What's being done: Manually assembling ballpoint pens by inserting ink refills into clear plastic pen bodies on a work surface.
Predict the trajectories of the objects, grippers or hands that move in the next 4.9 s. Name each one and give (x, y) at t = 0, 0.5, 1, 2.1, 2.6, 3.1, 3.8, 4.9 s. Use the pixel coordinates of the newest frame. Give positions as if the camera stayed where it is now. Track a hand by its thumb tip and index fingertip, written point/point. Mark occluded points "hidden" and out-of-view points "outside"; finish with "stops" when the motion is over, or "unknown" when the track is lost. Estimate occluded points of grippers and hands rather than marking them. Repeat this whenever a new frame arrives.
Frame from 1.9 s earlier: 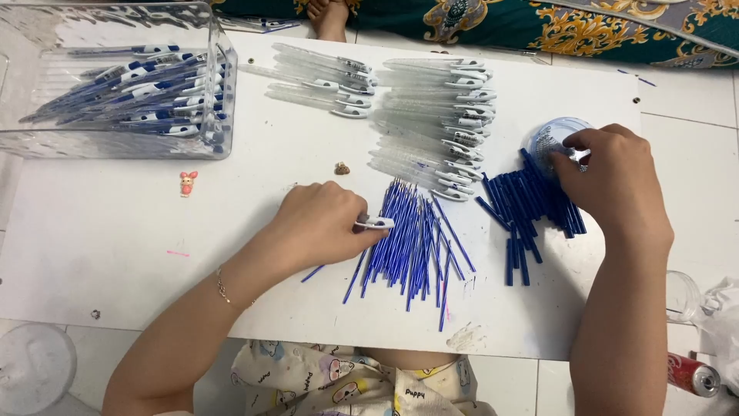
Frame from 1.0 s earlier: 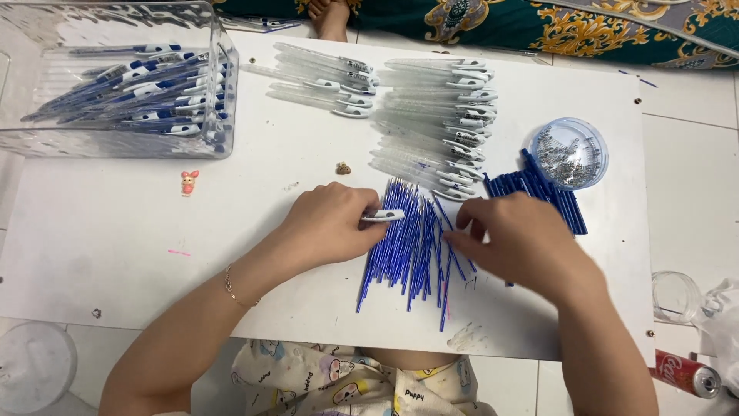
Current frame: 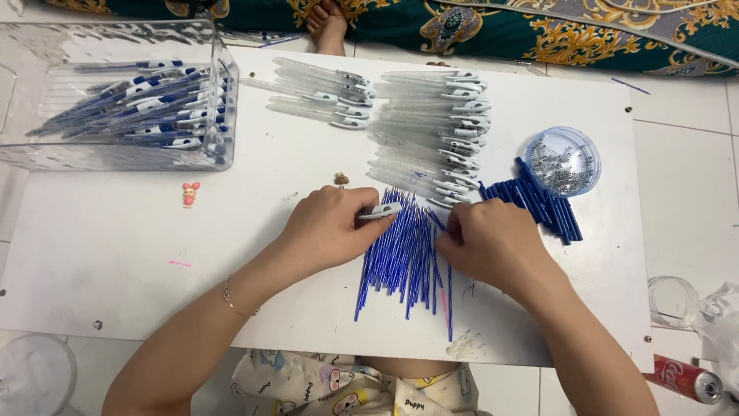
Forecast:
clear pen body with white clip: (375, 213) (375, 213) (378, 208) (378, 206) (380, 203) (379, 206) (382, 208) (394, 214)
thin blue ink refill: hidden (414, 219) (414, 202) (412, 205) (413, 205) (414, 209) (417, 213) (460, 171)
left hand: (385, 217)/(371, 229) (406, 207)/(382, 247) (401, 225)/(400, 233) (404, 224)/(394, 230) (406, 224)/(395, 228) (408, 225)/(401, 228) (406, 229)/(408, 227) (397, 212)/(422, 201)
right hand: (449, 237)/(456, 236) (424, 232)/(423, 231) (503, 166)/(493, 156) (572, 152)/(554, 142) (550, 146)/(541, 139) (466, 189)/(456, 180) (444, 204)/(436, 194) (461, 177)/(437, 173)

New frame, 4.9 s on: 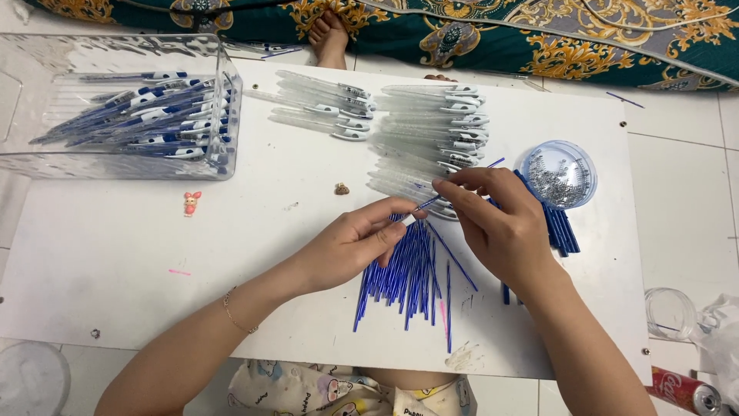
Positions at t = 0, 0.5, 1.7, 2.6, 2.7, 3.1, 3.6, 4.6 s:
clear pen body with white clip: (395, 225) (392, 225) (398, 225) (394, 220) (395, 216) (398, 219) (397, 219) (380, 213)
left hand: (398, 223)/(422, 212) (399, 226)/(421, 217) (394, 222)/(422, 209) (390, 222)/(416, 212) (390, 223)/(409, 216) (395, 228)/(402, 222) (395, 227)/(405, 216) (400, 220)/(403, 200)
right hand: (461, 190)/(438, 186) (453, 200)/(430, 195) (448, 203)/(429, 199) (459, 218)/(440, 212) (479, 194)/(477, 194) (496, 225)/(499, 236) (488, 236)/(490, 234) (468, 243)/(469, 232)

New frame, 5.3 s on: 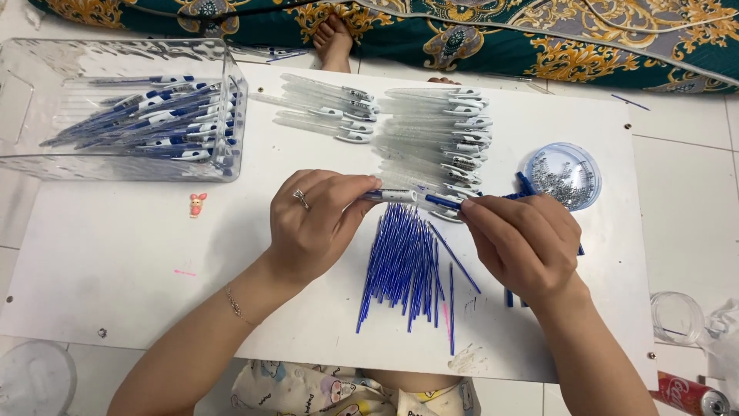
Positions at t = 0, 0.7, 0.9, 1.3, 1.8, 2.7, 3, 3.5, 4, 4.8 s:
clear pen body with white clip: (375, 195) (400, 210) (407, 214) (411, 223) (403, 220) (365, 197) (217, 92) hidden hidden hidden
dark blue plastic plunger tube: (447, 202) (438, 211) (435, 215) (436, 218) (437, 223) hidden hidden hidden hidden hidden
clear pen body with white clip: (322, 129) (322, 129) (322, 129) (322, 129) (322, 129) (322, 129) (322, 129) (322, 129) (334, 135) (328, 157)
left hand: (375, 192)/(375, 179) (393, 207)/(400, 204) (398, 212)/(407, 213) (405, 224)/(415, 225) (401, 222)/(403, 224) (391, 202)/(395, 204) (226, 89)/(241, 81) (188, 120)/(194, 87) (307, 151)/(332, 123) (310, 161)/(323, 147)
right hand: (468, 204)/(459, 205) (464, 208)/(449, 213) (451, 213)/(441, 216) (433, 223)/(428, 221) (445, 222)/(442, 219) (430, 218)/(422, 216) (436, 217)/(432, 215) (474, 185)/(469, 186) (576, 174)/(570, 160) (568, 178)/(554, 159)

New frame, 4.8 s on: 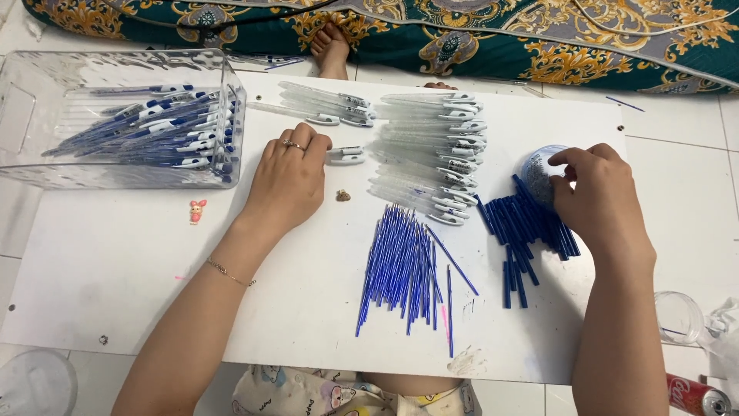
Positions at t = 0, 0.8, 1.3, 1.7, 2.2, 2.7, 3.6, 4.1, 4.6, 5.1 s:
clear pen body with white clip: (331, 153) (335, 162) (382, 255) (382, 250) (379, 246) (381, 248) (382, 248) (390, 251) stops
left hand: (310, 165)/(323, 152) (316, 170)/(334, 156) (391, 257)/(364, 247) (383, 254)/(364, 253) (381, 249)/(372, 251) (383, 252)/(375, 251) (383, 251)/(374, 250) (401, 255)/(406, 247) (403, 253)/(408, 246) (407, 253)/(408, 244)
right hand: (565, 179)/(550, 161) (583, 182)/(557, 166) (580, 178)/(553, 163) (580, 185)/(548, 173) (548, 185)/(545, 182) (558, 179)/(548, 167) (576, 179)/(549, 160) (516, 174)/(500, 166) (453, 218)/(448, 211) (450, 224)/(436, 219)

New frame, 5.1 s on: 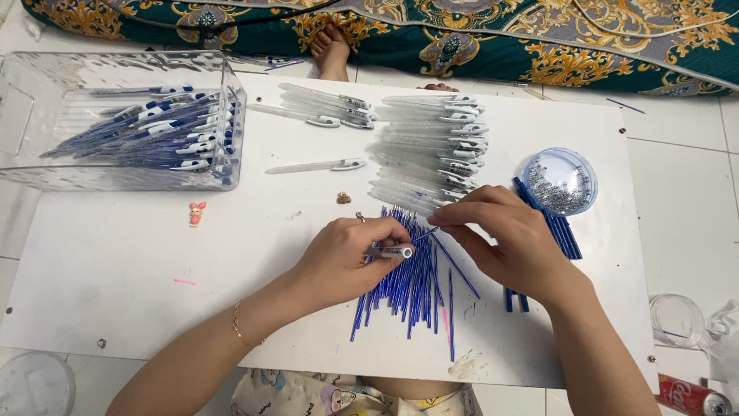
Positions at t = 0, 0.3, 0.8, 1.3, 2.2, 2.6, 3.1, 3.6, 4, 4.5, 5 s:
clear pen body with white clip: (388, 252) (389, 252) (383, 213) (393, 224) (403, 242) (405, 241) (395, 226) (392, 234) (393, 234) (398, 234) (398, 231)
thin blue ink refill: (418, 237) (412, 241) (395, 244) (466, 189) (473, 207) (461, 221) hidden hidden hidden hidden hidden
dark blue plastic plunger tube: hidden hidden hidden hidden hidden hidden hidden (484, 212) (482, 211) (495, 198) (499, 155)
left hand: (406, 255)/(407, 246) (403, 256)/(407, 247) (381, 216)/(403, 209) (388, 221)/(417, 213) (401, 241)/(431, 234) (403, 240)/(430, 233) (389, 226)/(419, 217) (393, 230)/(419, 226) (390, 228)/(422, 223) (397, 233)/(423, 234) (398, 233)/(421, 226)
right hand: (449, 227)/(435, 221) (430, 240)/(419, 233) (442, 222)/(423, 227) (447, 230)/(451, 208) (436, 232)/(440, 218) (424, 242)/(427, 229) (473, 238)/(478, 229) (489, 234)/(507, 231) (489, 238)/(497, 230) (507, 216)/(518, 221) (511, 173)/(509, 165)

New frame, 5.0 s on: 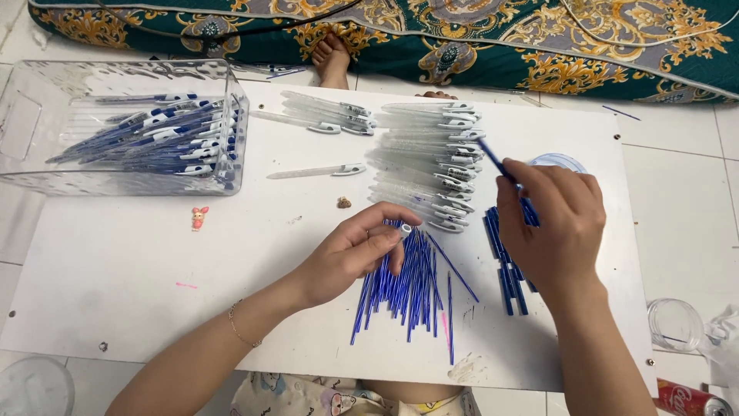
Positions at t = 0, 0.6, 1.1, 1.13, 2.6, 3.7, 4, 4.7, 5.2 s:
clear pen body with white clip: (397, 233) (386, 225) (359, 218) (359, 218) (358, 222) (405, 242) (403, 238) (396, 213) (396, 217)
dark blue plastic plunger tube: (495, 159) (436, 217) (426, 213) (426, 214) (426, 228) (428, 243) (432, 240) (452, 210) (452, 213)
left hand: (397, 235)/(420, 229) (394, 227)/(415, 211) (387, 222)/(408, 204) (387, 222)/(408, 204) (390, 226)/(415, 216) (410, 247)/(411, 227) (411, 245)/(410, 225) (393, 217)/(392, 210) (394, 221)/(393, 208)
right hand: (507, 176)/(505, 169) (468, 204)/(455, 205) (460, 212)/(448, 216) (458, 212)/(447, 216) (444, 222)/(438, 222) (420, 241)/(426, 240) (430, 238)/(435, 241) (459, 204)/(451, 205) (452, 205)/(450, 206)

